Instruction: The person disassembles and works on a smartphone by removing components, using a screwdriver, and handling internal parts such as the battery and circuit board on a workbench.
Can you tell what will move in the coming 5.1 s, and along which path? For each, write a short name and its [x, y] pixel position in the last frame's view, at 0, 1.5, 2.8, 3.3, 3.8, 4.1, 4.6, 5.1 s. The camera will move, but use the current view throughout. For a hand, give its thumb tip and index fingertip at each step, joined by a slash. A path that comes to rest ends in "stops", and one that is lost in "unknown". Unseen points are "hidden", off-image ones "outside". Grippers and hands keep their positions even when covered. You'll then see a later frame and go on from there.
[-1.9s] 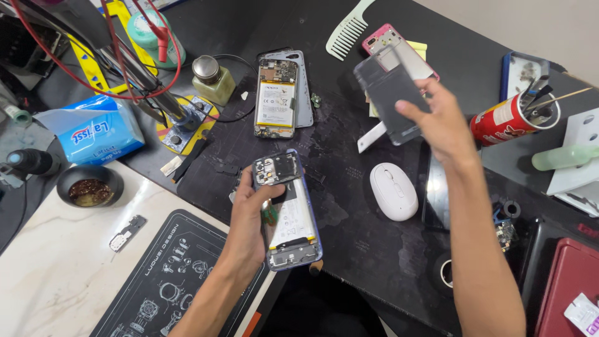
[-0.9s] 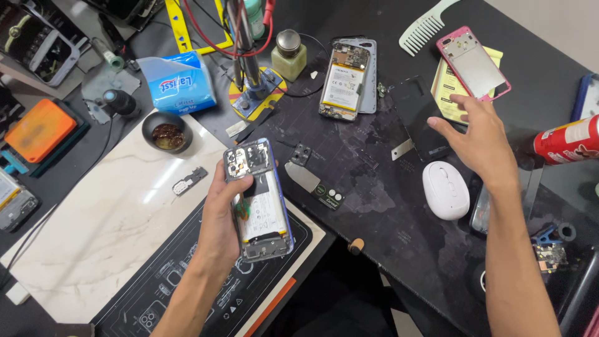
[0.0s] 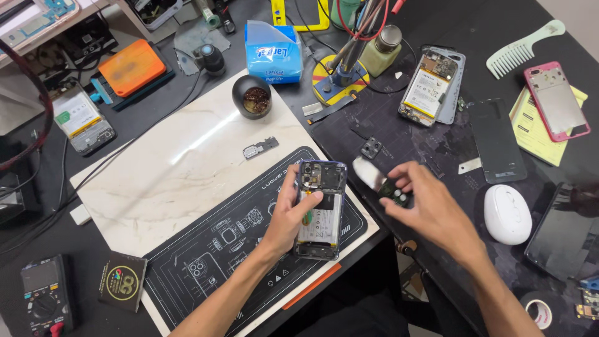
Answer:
opened blue smartphone with exposed battery: [319, 210] [317, 210] [319, 209] [316, 213] [299, 204] [300, 205] [320, 231] [313, 236]
metal pry blade with dark handle: [381, 183] [400, 181] [428, 157] [422, 165] [416, 173] [412, 179] stops
small grey and silver speaker module: [260, 148] [260, 148] [260, 148] [260, 148] [260, 148] [260, 148] [260, 148] [288, 150]
small black camera bracket with holes: [372, 148] [372, 148] [372, 148] [379, 131] [376, 133] [374, 135] [371, 139] [371, 139]
left hand: [319, 195]/[315, 176] [317, 193]/[313, 176] [320, 193]/[316, 171] [317, 195]/[312, 177] [298, 187]/[290, 169] [299, 187]/[291, 168] [323, 222]/[325, 196] [316, 221]/[320, 196]
right hand: [383, 204]/[396, 176] [398, 141]/[399, 149] [396, 173]/[416, 150] [369, 139]/[379, 109] [358, 143]/[365, 128] [358, 131]/[364, 121] [307, 155]/[304, 140] [302, 151]/[299, 143]

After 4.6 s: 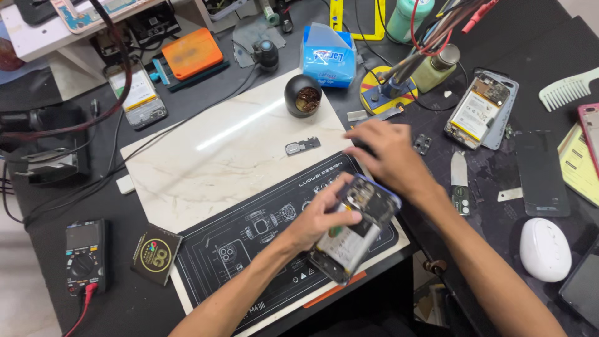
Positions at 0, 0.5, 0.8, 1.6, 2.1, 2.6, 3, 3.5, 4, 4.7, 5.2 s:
opened blue smartphone with exposed battery: [355, 228] [348, 232] [346, 220] [518, 253] outside outside outside outside outside outside outside
small grey and silver speaker module: [302, 146] [330, 147] [395, 147] [401, 118] stops
left hand: [360, 220]/[363, 196] [353, 218]/[358, 195] [354, 205]/[356, 179] [539, 242]/[555, 222] outside outside outside outside outside outside outside
right hand: [349, 154]/[348, 140] [344, 150]/[342, 142] [412, 155]/[409, 138] outside outside outside outside outside outside outside outside

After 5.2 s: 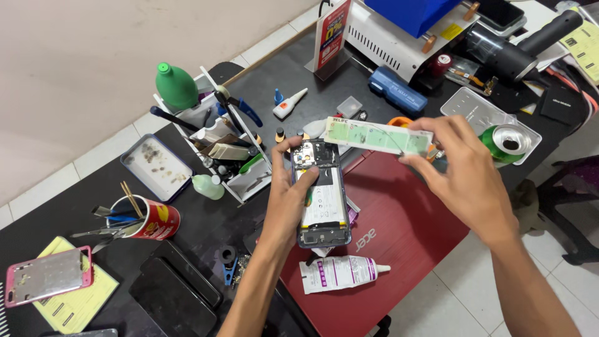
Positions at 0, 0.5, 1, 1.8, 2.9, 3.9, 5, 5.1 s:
opened blue smartphone with exposed battery: [320, 194] [328, 207] [327, 215] [235, 274] outside outside outside outside
green and white RELIFE screw pad: [379, 137] [363, 165] [364, 173] [268, 211] outside outside stops
left hand: [319, 169]/[301, 140] [315, 167]/[337, 184] [315, 180]/[336, 194] [208, 238]/[239, 244] outside outside outside outside
right hand: [404, 159]/[416, 129] [398, 186]/[407, 147] [399, 194]/[408, 183] [400, 206]/[415, 199] outside outside [239, 286]/[245, 275] [246, 239]/[254, 231]

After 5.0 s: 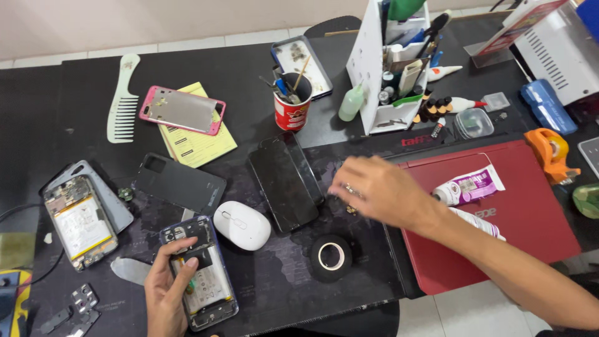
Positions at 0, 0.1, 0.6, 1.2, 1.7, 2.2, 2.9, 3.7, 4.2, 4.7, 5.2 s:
opened blue smartphone with exposed battery: [198, 273] [198, 273] [203, 273] [209, 263] [286, 228] [334, 235] [230, 295] outside outside outside outside
black precision screwdriver with silver cap: hidden hidden hidden [416, 69] [411, 80] [372, 175] [334, 226] outside outside outside outside
left hand: [195, 261]/[192, 241] [193, 261]/[189, 241] [198, 259]/[195, 239] [208, 247]/[206, 228] [289, 206]/[297, 195] [348, 210]/[344, 214] [237, 258]/[217, 223] outside outside outside outside
right hand: [334, 194]/[341, 188] [356, 158]/[363, 155] [384, 83]/[403, 77] [408, 79]/[418, 72] [442, 49]/[432, 55] [402, 136]/[391, 146] [339, 231]/[325, 221] outside outside outside outside

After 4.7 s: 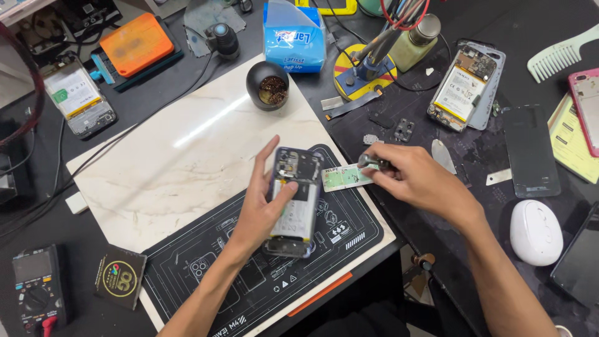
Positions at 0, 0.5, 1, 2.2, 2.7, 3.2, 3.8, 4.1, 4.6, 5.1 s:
opened blue smartphone with exposed battery: [293, 202] [283, 193] [291, 195] [304, 192] stops
green and white RELIFE screw pad: [361, 174] [364, 172] [359, 173] [337, 205] [349, 227] [352, 241] [340, 230] [336, 220] [330, 207] [334, 203]
black precision screwdriver with silver cap: [376, 163] [391, 187] [370, 176] [366, 200] [395, 198] [402, 211] [384, 203] [381, 207] [366, 193] [367, 181]
left hand: [296, 188]/[275, 140] [283, 174]/[265, 137] [287, 182]/[268, 144] [317, 206]/[330, 208] [324, 218]/[339, 225] [326, 228]/[343, 234] [329, 220]/[336, 226] [342, 227]/[333, 217] [331, 188]/[320, 200] [327, 182]/[324, 197]
right hand: [367, 175]/[368, 160] [389, 192]/[390, 180] [365, 188]/[364, 161] [335, 218]/[354, 194] [366, 222]/[371, 227] [371, 239]/[383, 246] [356, 224]/[360, 231] [353, 221]/[353, 228] [341, 203]/[343, 209] [346, 194]/[346, 201]

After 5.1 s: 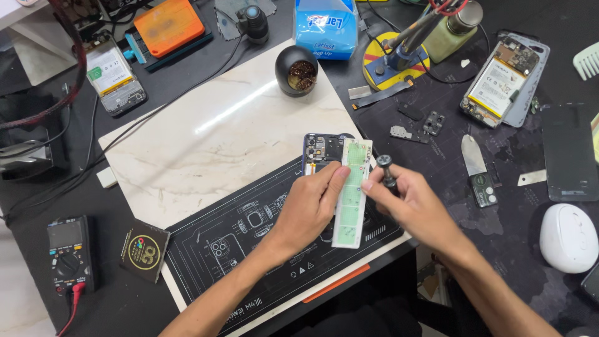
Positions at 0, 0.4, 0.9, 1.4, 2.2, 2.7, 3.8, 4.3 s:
green and white RELIFE screw pad: [352, 194] [415, 147] [414, 145] [409, 150] [400, 168] [399, 185] [421, 173] [419, 166]
black precision screwdriver with silver cap: [387, 173] [456, 121] [453, 120] [444, 125] [427, 139] [418, 156] [441, 139] [439, 144]
left hand: [346, 171]/[342, 186] [364, 195]/[345, 197] [366, 196]/[350, 189] [336, 189]/[345, 182] [374, 144]/[362, 127] [388, 136]/[376, 139] [379, 176]/[376, 167] [350, 179]/[355, 172]
right hand: [365, 185]/[364, 192] [429, 135]/[430, 143] [429, 131]/[429, 141] [420, 138]/[421, 149] [407, 157]/[406, 162] [403, 175]/[401, 178] [424, 155]/[422, 165] [426, 155]/[437, 154]

